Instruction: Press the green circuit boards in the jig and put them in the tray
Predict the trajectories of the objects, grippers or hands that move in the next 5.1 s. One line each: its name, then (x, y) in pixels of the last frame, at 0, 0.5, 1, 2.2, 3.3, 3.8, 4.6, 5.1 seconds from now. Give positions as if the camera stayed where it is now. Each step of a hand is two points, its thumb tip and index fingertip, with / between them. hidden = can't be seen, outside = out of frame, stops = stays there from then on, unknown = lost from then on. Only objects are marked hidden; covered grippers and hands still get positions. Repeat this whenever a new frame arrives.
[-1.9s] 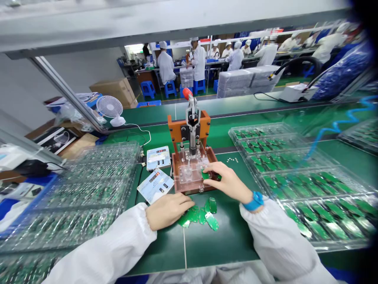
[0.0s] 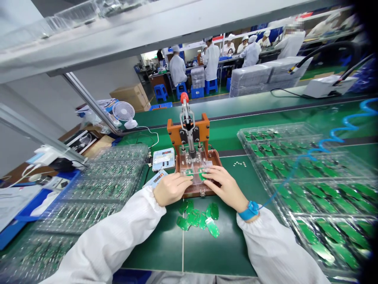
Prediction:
red-handled jig lever: (185, 98) (185, 98) (185, 98) (182, 99) (180, 88) (179, 143) (190, 152) (190, 151)
left hand: (187, 184)/(193, 183) (185, 192)/(192, 180) (186, 193)/(191, 180) (156, 164)/(160, 161) (168, 178)/(175, 172) (152, 161)/(158, 160) (166, 175)/(161, 158) (171, 190)/(167, 164)
right hand: (205, 181)/(201, 177) (205, 181)/(201, 177) (206, 181)/(202, 179) (179, 82)/(179, 98) (175, 67)/(172, 80) (187, 149)/(171, 135) (190, 168)/(185, 157) (189, 168)/(187, 156)

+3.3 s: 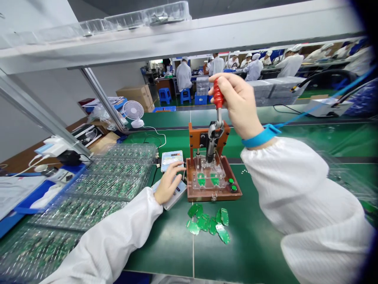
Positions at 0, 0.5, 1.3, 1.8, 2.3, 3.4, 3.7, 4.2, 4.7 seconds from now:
red-handled jig lever: (218, 95) (228, 145) (218, 155) stops
left hand: (183, 179)/(189, 173) (166, 161)/(170, 161) (176, 176)/(171, 159) (180, 191)/(176, 166) (177, 191)/(173, 164) (176, 194)/(171, 166) (176, 194)/(172, 166) (166, 164)/(163, 156) (150, 156)/(150, 154)
right hand: (214, 75)/(206, 87) (225, 150)/(218, 136) (212, 170)/(217, 158) (211, 170)/(219, 158) (211, 170)/(219, 158) (211, 171)/(218, 159) (210, 171)/(217, 159) (212, 170)/(217, 159) (218, 167)/(214, 155)

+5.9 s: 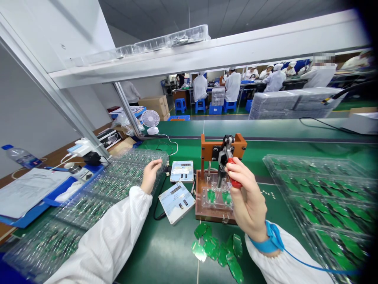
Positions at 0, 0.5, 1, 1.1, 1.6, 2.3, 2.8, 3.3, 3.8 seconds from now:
red-handled jig lever: (234, 173) (234, 173) (234, 173) (234, 173) (234, 173) (234, 173) (234, 174) (236, 173) (229, 112)
right hand: (230, 186)/(227, 174) (230, 187)/(228, 174) (230, 187)/(229, 175) (230, 187)/(229, 175) (230, 187)/(228, 175) (230, 187)/(228, 175) (227, 185)/(226, 175) (232, 182)/(227, 168) (227, 98)/(219, 107)

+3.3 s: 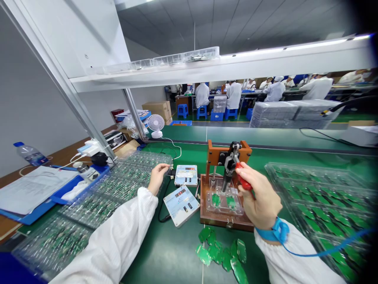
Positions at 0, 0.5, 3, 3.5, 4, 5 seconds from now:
red-handled jig lever: (243, 177) (236, 121) (232, 125) stops
green oval circuit board: (231, 203) (231, 203) outside hidden hidden hidden
green oval circuit board: hidden hidden hidden hidden (211, 232) (204, 241)
right hand: (239, 185)/(236, 172) (235, 109)/(227, 116) outside outside outside outside/(233, 271)

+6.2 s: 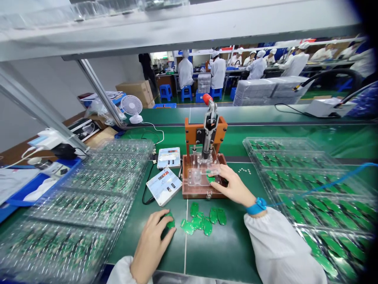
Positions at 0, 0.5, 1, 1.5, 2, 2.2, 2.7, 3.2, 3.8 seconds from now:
red-handled jig lever: (207, 99) (207, 99) (207, 99) (207, 99) (217, 101) (217, 141) (211, 146) (212, 149) (213, 150)
green oval circuit board: (169, 222) (196, 179) stops
left hand: (171, 227)/(173, 224) (198, 185)/(198, 179) (198, 182)/(199, 178) (194, 181)/(196, 173) (177, 172)/(181, 168) (175, 171)/(179, 167) (177, 171)/(179, 167) (172, 188)/(171, 162) (170, 191)/(168, 163)
right hand: (212, 182)/(210, 178) (213, 185)/(209, 179) (215, 184)/(211, 181) (226, 113)/(223, 107) (215, 94)/(205, 89) (217, 148)/(206, 133) (210, 165)/(204, 158) (210, 163)/(208, 153) (210, 164)/(207, 154)

